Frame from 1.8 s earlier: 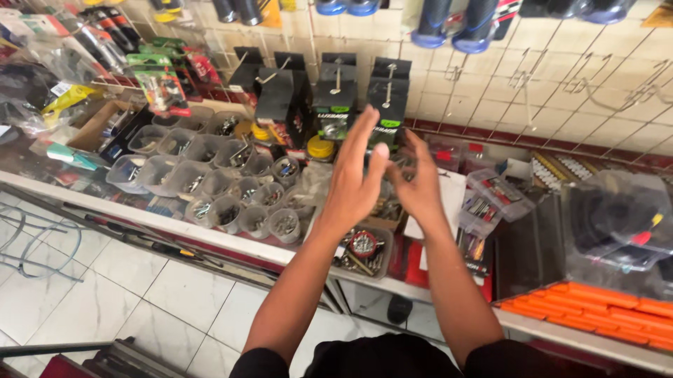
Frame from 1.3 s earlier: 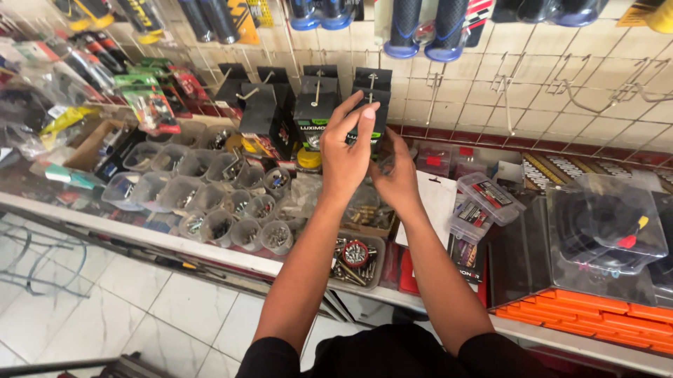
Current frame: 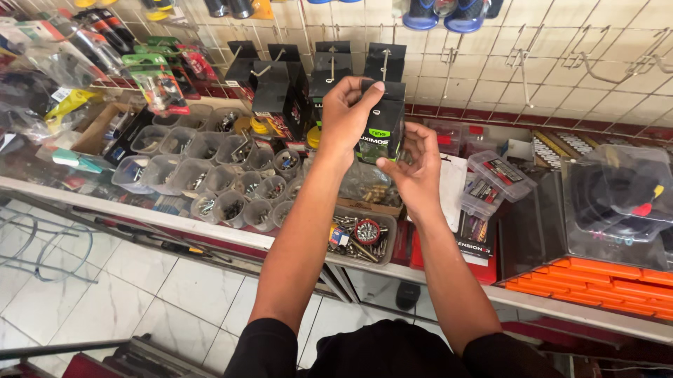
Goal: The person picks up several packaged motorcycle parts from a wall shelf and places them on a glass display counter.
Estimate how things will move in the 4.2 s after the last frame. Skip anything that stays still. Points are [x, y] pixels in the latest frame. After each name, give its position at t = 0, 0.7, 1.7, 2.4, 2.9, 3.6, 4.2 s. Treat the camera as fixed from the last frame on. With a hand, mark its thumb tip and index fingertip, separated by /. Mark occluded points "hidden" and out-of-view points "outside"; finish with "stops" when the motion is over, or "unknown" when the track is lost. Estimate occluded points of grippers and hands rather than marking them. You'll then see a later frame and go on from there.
black and green Luximos box: [381, 124] [319, 190] [148, 347] outside outside outside outside
left hand: [380, 84]/[377, 87] [336, 214]/[319, 186] [180, 363]/[156, 342] outside outside outside outside
right hand: [375, 164]/[402, 126] [336, 218]/[341, 182] [186, 354]/[177, 317] outside outside outside outside

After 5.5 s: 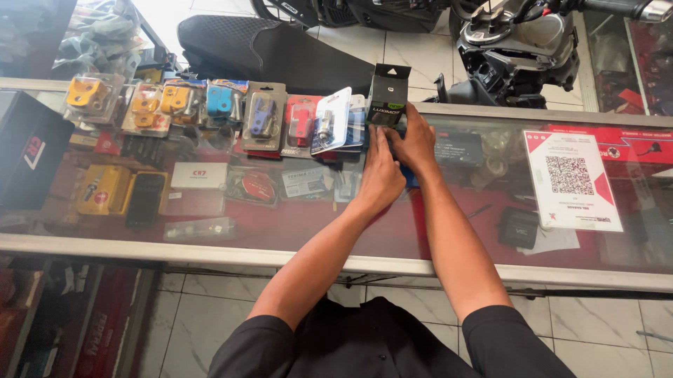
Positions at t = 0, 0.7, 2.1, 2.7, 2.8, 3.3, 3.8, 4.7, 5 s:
black and green Luximos box: [388, 97] [439, 85] stops
left hand: [396, 165]/[377, 128] [431, 185]/[434, 137] outside outside outside outside outside unknown
right hand: [386, 130]/[403, 101] [428, 141]/[444, 114] outside outside outside outside outside outside outside

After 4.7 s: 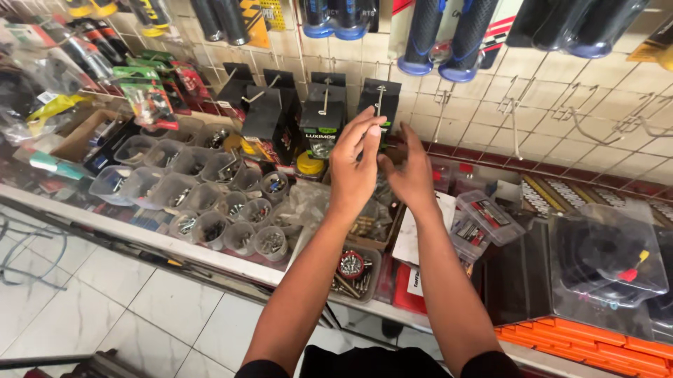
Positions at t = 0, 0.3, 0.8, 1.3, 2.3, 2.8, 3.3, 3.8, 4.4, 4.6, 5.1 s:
black and green Luximos box: [380, 110] [380, 110] [384, 130] [390, 151] [349, 210] [296, 252] [191, 320] outside outside outside outside
left hand: [377, 129]/[382, 116] [381, 125]/[386, 115] [387, 126]/[365, 96] [394, 121]/[397, 116] [357, 241]/[343, 213] [297, 302]/[269, 269] outside/[125, 369] outside outside outside outside
right hand: [383, 159]/[405, 122] [380, 146]/[399, 110] [383, 166]/[399, 129] [385, 192]/[407, 152] [360, 247]/[368, 211] [296, 296]/[296, 258] outside/[159, 352] outside outside outside outside

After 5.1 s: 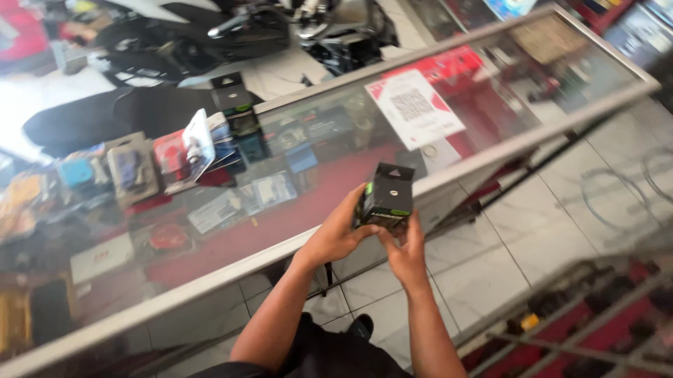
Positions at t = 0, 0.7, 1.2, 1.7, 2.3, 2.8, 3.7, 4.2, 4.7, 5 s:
black and green Luximos box: [388, 197] [293, 187] [263, 182] [232, 169] [221, 135] [209, 119] [205, 116] [210, 117] stops
left hand: [377, 230]/[367, 180] [308, 220]/[284, 178] [289, 214]/[260, 178] [258, 197]/[231, 168] [252, 168]/[214, 145] [253, 169]/[212, 146] [250, 172]/[213, 147] [256, 175]/[222, 150] stops
right hand: [375, 227]/[392, 199] [313, 217]/[320, 181] [303, 207]/[301, 171] [276, 195]/[273, 163] [255, 162]/[252, 134] [248, 155]/[247, 126] [247, 152]/[256, 146] [250, 153]/[257, 151] stops

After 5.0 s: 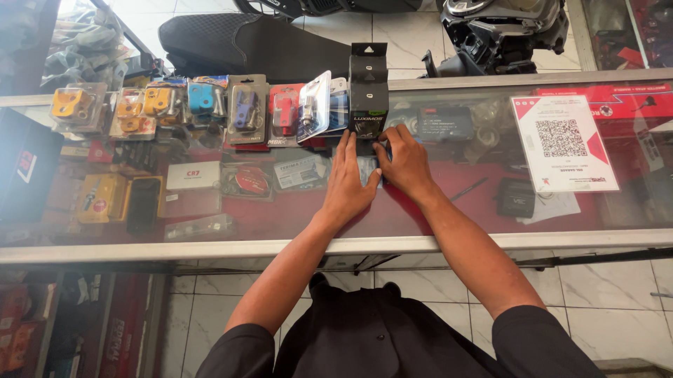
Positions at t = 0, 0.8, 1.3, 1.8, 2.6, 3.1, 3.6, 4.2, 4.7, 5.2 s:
black and green Luximos box: [368, 107] [452, 104] stops
left hand: [377, 172]/[350, 132] [381, 177]/[355, 134] [405, 187]/[405, 147] [463, 262]/[484, 226] outside outside outside outside unknown
right hand: [376, 146]/[382, 140] [380, 154]/[380, 143] [412, 177]/[416, 149] [479, 260]/[492, 235] outside outside outside outside outside unknown

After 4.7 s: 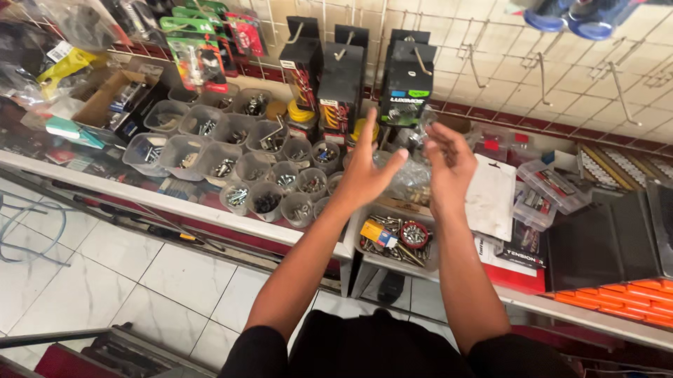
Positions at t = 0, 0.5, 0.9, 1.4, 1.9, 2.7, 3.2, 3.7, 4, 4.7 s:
black and green Luximos box: [407, 89] [414, 88] [423, 99] [424, 112] [411, 144] [347, 221] [333, 266] [282, 325] outside outside
left hand: [404, 153]/[371, 107] [423, 99]/[398, 73] [429, 93]/[408, 80] [434, 99]/[431, 91] [422, 132]/[422, 122] [371, 242]/[312, 202] [353, 295]/[315, 266] [292, 373]/[240, 345] outside outside
right hand: [428, 144]/[435, 125] [419, 134]/[442, 94] [438, 136]/[459, 100] [440, 148]/[463, 115] [432, 177]/[450, 147] [377, 241]/[374, 205] [359, 286]/[337, 242] [306, 352]/[272, 317] outside outside

